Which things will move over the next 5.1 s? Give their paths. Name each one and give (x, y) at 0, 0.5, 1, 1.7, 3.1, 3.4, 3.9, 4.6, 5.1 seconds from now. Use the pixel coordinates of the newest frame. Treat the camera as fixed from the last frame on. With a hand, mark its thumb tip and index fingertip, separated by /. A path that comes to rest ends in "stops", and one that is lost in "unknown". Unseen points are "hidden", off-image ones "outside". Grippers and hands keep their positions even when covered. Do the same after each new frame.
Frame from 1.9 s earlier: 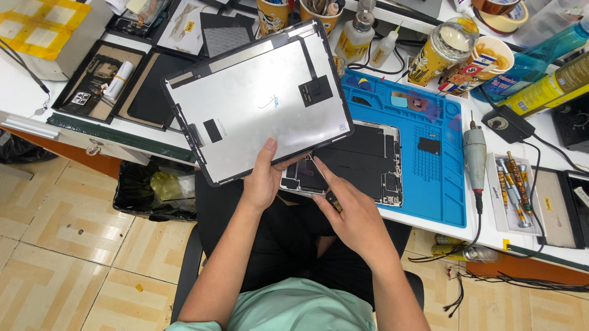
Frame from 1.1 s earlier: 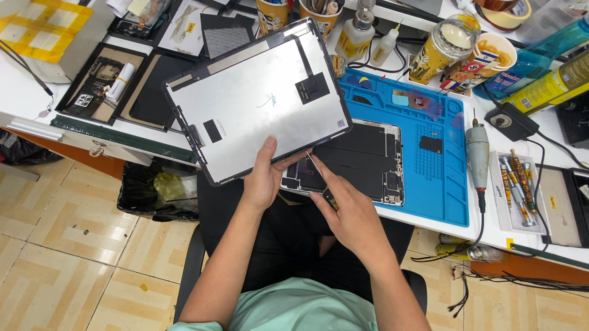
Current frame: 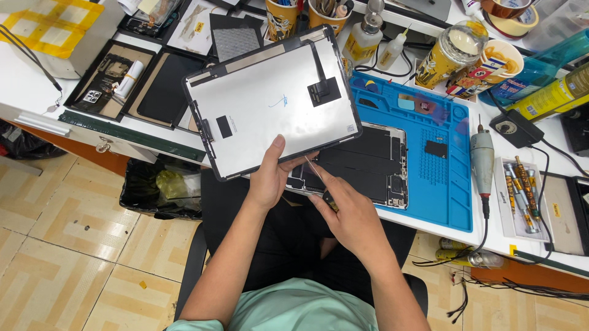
tablet display panel with silver back: (272, 103) (267, 103) (264, 102) (268, 103) (267, 104) (264, 106) (270, 104) (270, 104) (267, 117)
yellow-black rotary tool with thin metal shaft: (329, 199) (334, 213) (326, 269) (306, 277) (314, 278) (317, 278) (305, 276) (261, 320) (349, 219)
left hand: (277, 136)/(315, 147) (282, 142)/(289, 136) (284, 143)/(288, 134) (284, 142)/(305, 137) (286, 143)/(309, 143) (282, 141)/(312, 147) (283, 138)/(305, 136) (285, 138)/(313, 142) (289, 158)/(282, 150)
right hand: (309, 201)/(310, 167) (323, 220)/(319, 181) (336, 247)/(326, 238) (314, 252)/(304, 256) (332, 231)/(328, 253) (323, 232)/(322, 242) (316, 240)/(313, 252) (235, 276)/(221, 238) (381, 169)/(382, 148)

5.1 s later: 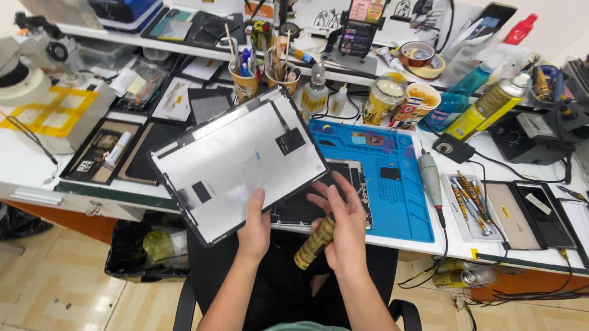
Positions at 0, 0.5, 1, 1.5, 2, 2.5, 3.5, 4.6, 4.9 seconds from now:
tablet display panel with silver back: (239, 165) (257, 163) (263, 162) (241, 148) stops
yellow-black rotary tool with thin metal shaft: (316, 241) (320, 224) (323, 213) (315, 312) (315, 273) (318, 220) (314, 223) stops
left hand: (260, 196)/(257, 191) (290, 193)/(269, 187) (268, 198)/(275, 177) (247, 185)/(263, 174) (245, 180)/(262, 168) (248, 177)/(270, 171) (249, 183)/(277, 182) (244, 188)/(268, 181) (243, 187)/(267, 182)
right hand: (331, 192)/(335, 177) (325, 179)/(328, 180) (325, 170)/(329, 172) (313, 259)/(301, 286) (320, 262)/(305, 243) (307, 220)/(300, 191) (296, 226)/(293, 193) stops

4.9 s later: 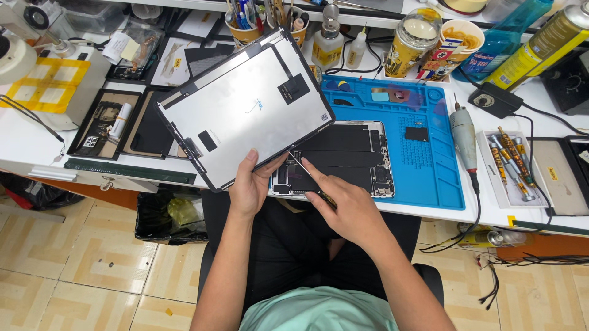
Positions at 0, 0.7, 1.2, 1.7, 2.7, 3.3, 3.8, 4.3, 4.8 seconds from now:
tablet display panel with silver back: (246, 109) (251, 107) (252, 107) (253, 109) (254, 107) (254, 108) (256, 108) stops
yellow-black rotary tool with thin metal shaft: (327, 199) (325, 201) (319, 202) (317, 202) (312, 203) (310, 203) (308, 203) stops
left hand: (252, 157)/(277, 150) (253, 154)/(286, 152) (260, 151)/(290, 149) (261, 152)/(289, 148) (260, 149)/(291, 145) (259, 148)/(292, 146) (257, 145)/(294, 148) (257, 150)/(291, 151) (259, 151)/(291, 151)
right hand: (307, 200)/(302, 167) (304, 202)/(300, 168) (301, 205)/(296, 172) (300, 205)/(294, 172) (298, 207)/(290, 177) (295, 208)/(287, 177) stops

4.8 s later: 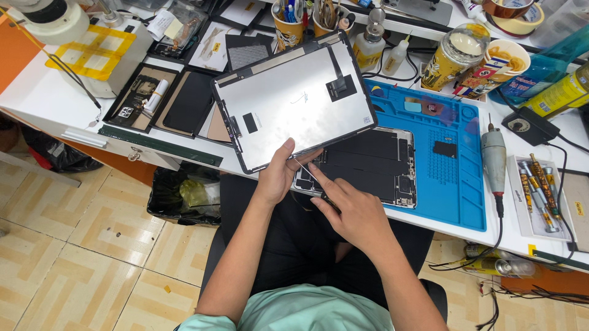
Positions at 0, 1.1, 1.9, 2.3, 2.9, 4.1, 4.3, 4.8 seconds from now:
tablet display panel with silver back: (294, 101) (295, 101) (296, 101) (295, 101) (295, 101) (315, 122) (316, 121) (317, 103)
yellow-black rotary tool with thin metal shaft: (329, 200) (327, 201) (326, 201) (326, 201) (327, 202) (384, 168) (385, 166) (389, 148)
left hand: (287, 144)/(318, 148) (290, 143)/(318, 146) (288, 143)/(318, 145) (288, 143)/(318, 146) (289, 141)/(319, 144) (320, 208)/(315, 162) (286, 204)/(295, 142) (297, 157)/(297, 136)
right hand: (315, 204)/(312, 173) (314, 205)/(310, 173) (312, 205)/(308, 172) (312, 205)/(308, 173) (311, 206)/(306, 174) (383, 139)/(406, 143) (381, 138)/(405, 141) (382, 121)/(406, 121)

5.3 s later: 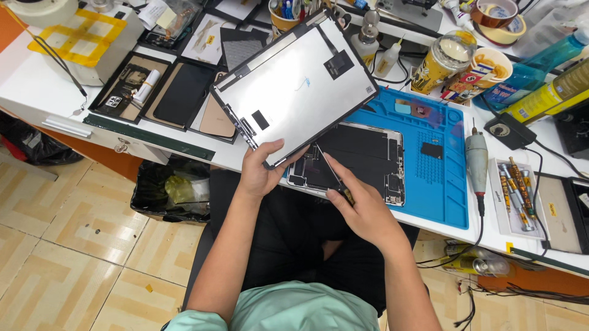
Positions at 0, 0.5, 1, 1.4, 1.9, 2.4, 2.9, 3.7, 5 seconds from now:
yellow-black rotary tool with thin metal shaft: (346, 193) (338, 194) (336, 195) (337, 194) (340, 197) (326, 172) (322, 171) (319, 173) (314, 187)
left hand: (283, 148)/(285, 121) (282, 152)/(285, 130) (279, 149)/(285, 126) (280, 150)/(287, 126) (287, 152)/(291, 128) (283, 152)/(282, 127) (285, 154)/(281, 128) (291, 162)/(292, 143) (280, 152)/(281, 135)
right hand: (326, 195)/(325, 158) (319, 196)/(318, 160) (317, 196)/(316, 160) (318, 196)/(315, 160) (318, 198)/(316, 167) (313, 147)/(332, 145) (308, 147)/(328, 142) (310, 153)/(327, 144) (306, 171)/(320, 164)

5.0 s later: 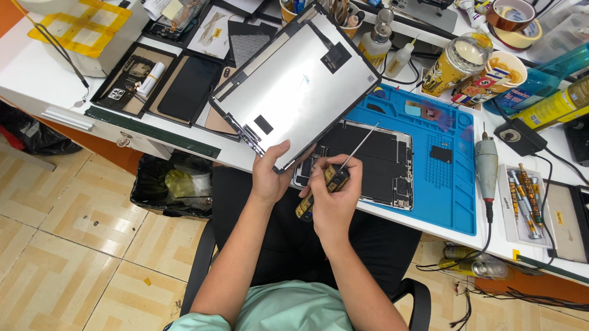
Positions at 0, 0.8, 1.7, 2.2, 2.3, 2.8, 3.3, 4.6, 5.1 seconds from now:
yellow-black rotary tool with thin metal shaft: (323, 190) (248, 264) (347, 201) (345, 200) (344, 201) (344, 203) (343, 203) stops
left hand: (288, 152)/(289, 135) (290, 141)/(309, 129) (289, 156)/(289, 133) (292, 156)/(292, 135) (292, 157)/(292, 136) (293, 153)/(296, 133) stops
right hand: (316, 174)/(330, 167) (224, 260)/(228, 243) (334, 204)/(328, 168) (329, 205)/(325, 170) (329, 205)/(323, 170) (329, 204)/(322, 171) (328, 205)/(322, 173) (325, 206)/(318, 174) (325, 207)/(316, 175)

